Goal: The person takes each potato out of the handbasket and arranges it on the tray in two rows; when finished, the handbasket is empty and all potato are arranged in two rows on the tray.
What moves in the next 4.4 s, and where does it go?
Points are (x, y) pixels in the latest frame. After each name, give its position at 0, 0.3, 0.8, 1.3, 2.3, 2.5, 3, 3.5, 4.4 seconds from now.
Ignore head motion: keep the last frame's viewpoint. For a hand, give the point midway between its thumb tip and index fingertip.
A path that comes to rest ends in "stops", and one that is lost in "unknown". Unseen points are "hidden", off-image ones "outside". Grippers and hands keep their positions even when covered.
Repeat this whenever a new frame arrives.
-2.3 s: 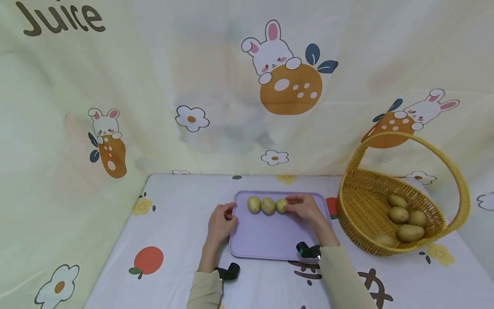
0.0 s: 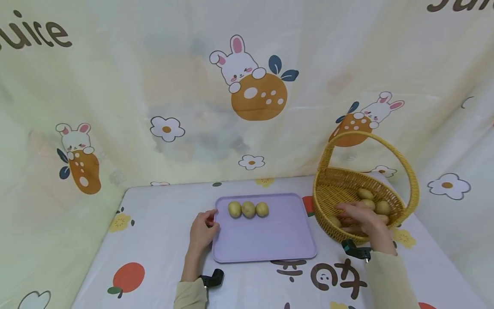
oval potato: (334, 222) (333, 219) (330, 215) (328, 210) (318, 190) (308, 190) (288, 192) (278, 204) (274, 207)
right hand: (342, 207) (336, 211) (335, 212) (334, 207) (325, 186) (317, 187) (298, 189) (288, 200) (284, 203)

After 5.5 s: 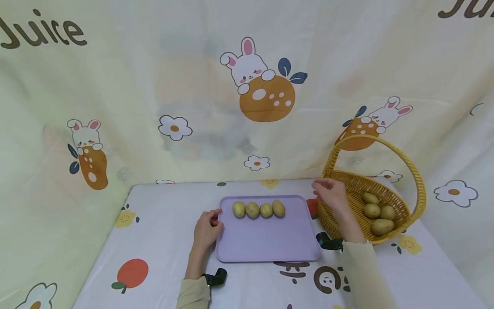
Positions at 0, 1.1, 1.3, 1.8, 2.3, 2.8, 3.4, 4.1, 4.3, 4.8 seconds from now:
large potato: (382, 227) hidden hidden (361, 219) (352, 214) (348, 213) (337, 203) (310, 195) (296, 197) (269, 208)
right hand: (319, 182) (367, 195) (370, 198) (366, 206) (360, 206) (356, 206) (343, 198) (319, 190) (306, 191) (279, 202)

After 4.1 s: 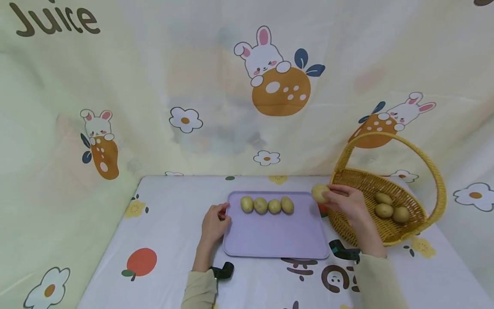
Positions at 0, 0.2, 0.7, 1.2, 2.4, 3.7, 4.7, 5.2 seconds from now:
large potato: (321, 193) (307, 194) (278, 205) (256, 218) (250, 220) stops
right hand: (330, 188) (317, 189) (289, 199) (267, 213) (261, 216) (271, 213) (340, 186) (369, 184)

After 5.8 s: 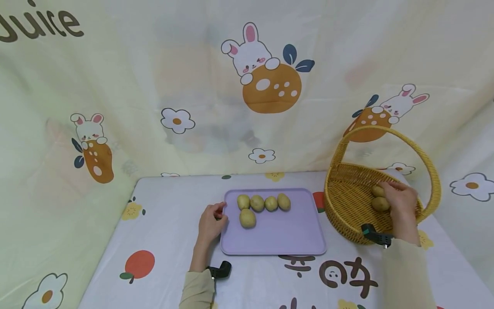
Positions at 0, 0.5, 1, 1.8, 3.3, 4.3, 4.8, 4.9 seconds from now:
yellow potato: (381, 203) (381, 203) hidden hidden (334, 192) (298, 197) (279, 209) (276, 211)

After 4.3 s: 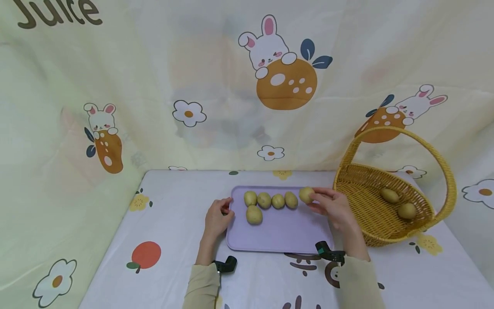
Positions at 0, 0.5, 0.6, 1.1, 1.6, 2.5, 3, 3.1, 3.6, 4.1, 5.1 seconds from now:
yellow potato: (307, 196) (287, 207) (283, 209) (273, 217) stops
yellow potato: (407, 210) (407, 210) (407, 210) (407, 210) (407, 210) (407, 210) (407, 210) (407, 210) (407, 210) (402, 210) (393, 208)
right hand: (316, 192) (297, 202) (294, 204) (283, 212) (282, 211) (287, 209) (305, 197) (312, 194) (356, 185) (389, 183) (397, 191)

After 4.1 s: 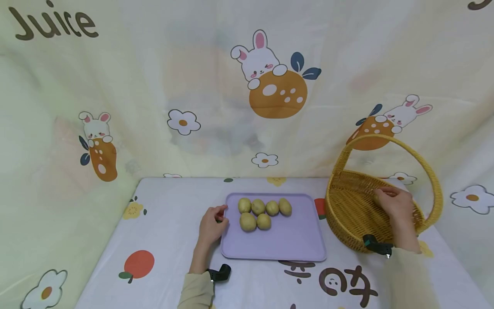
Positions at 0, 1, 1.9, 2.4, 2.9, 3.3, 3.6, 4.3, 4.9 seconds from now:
yellow potato: (393, 215) (384, 213) hidden hidden hidden (358, 203) (353, 200) (334, 198) (311, 202)
right hand: (380, 189) (388, 196) unknown

